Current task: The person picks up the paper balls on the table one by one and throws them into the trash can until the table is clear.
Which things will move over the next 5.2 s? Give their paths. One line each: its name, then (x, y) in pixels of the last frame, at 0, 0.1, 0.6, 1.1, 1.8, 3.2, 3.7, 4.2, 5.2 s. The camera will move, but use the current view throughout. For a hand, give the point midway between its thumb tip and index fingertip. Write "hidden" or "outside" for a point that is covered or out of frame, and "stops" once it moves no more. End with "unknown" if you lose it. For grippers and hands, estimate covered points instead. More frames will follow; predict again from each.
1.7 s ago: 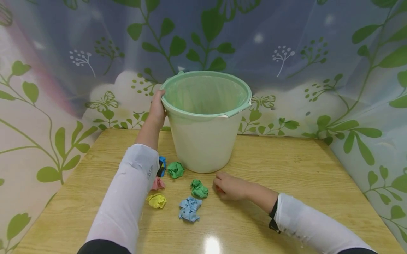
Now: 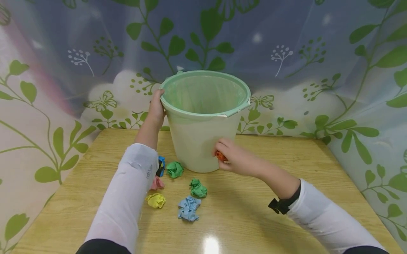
orange paper ball: (220, 155) (220, 153) (225, 122) (228, 88) (224, 86) hidden hidden hidden hidden
right hand: (217, 157) (216, 154) (218, 123) (221, 91) (218, 90) (214, 85) (214, 92) (208, 111) (199, 178)

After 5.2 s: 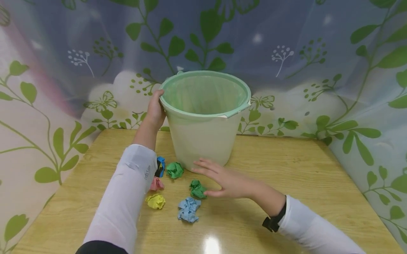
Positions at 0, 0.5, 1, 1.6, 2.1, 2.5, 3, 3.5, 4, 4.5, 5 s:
green paper ball: (198, 189) (198, 189) (198, 190) (199, 191) (203, 191) (204, 191) (204, 184) (204, 167) (207, 135) (220, 89) (222, 73)
right hand: (199, 179) (199, 192) (195, 193) (196, 193) (201, 193) (202, 191) (201, 184) (199, 167) (199, 136) (210, 91) (215, 77)

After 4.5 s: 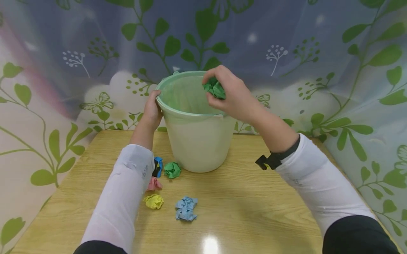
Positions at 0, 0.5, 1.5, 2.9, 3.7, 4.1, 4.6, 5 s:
green paper ball: (215, 88) (218, 73) (211, 91) hidden hidden hidden hidden hidden
right hand: (206, 90) (211, 77) (204, 94) (236, 83) (241, 92) stops

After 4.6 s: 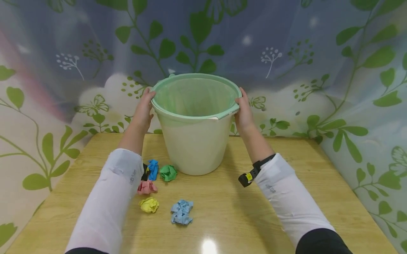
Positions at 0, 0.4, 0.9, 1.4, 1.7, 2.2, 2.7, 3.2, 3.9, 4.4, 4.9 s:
tan paper ball: hidden (134, 168) (134, 168) (134, 168) (134, 168) (138, 169) (140, 169) (142, 169) (138, 167) (132, 150) (126, 119)
left hand: (154, 91) (144, 99) (136, 125) (141, 148) (144, 155) (146, 164) (148, 168) (150, 169) (144, 168) (140, 150) (136, 121)

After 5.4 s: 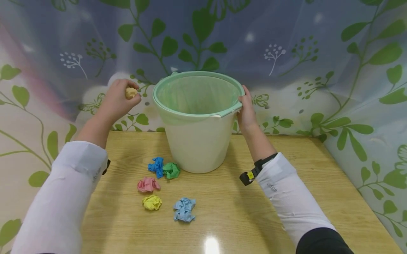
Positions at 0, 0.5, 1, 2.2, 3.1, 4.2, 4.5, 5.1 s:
tan paper ball: (131, 92) (154, 80) (179, 88) hidden hidden hidden hidden hidden
left hand: (142, 94) (165, 80) (188, 88) (185, 76) (145, 87) (161, 147) (167, 157) (170, 167)

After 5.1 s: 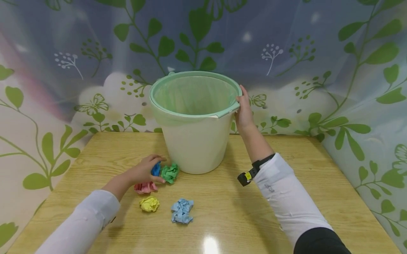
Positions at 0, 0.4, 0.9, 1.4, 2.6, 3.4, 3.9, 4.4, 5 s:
dark blue paper ball: (156, 169) (156, 172) (154, 170) (150, 165) (129, 118) (137, 86) (166, 82) (182, 101) hidden
left hand: (168, 168) (166, 170) (161, 171) (156, 167) (138, 119) (148, 87) (177, 86) (192, 88) (181, 77)

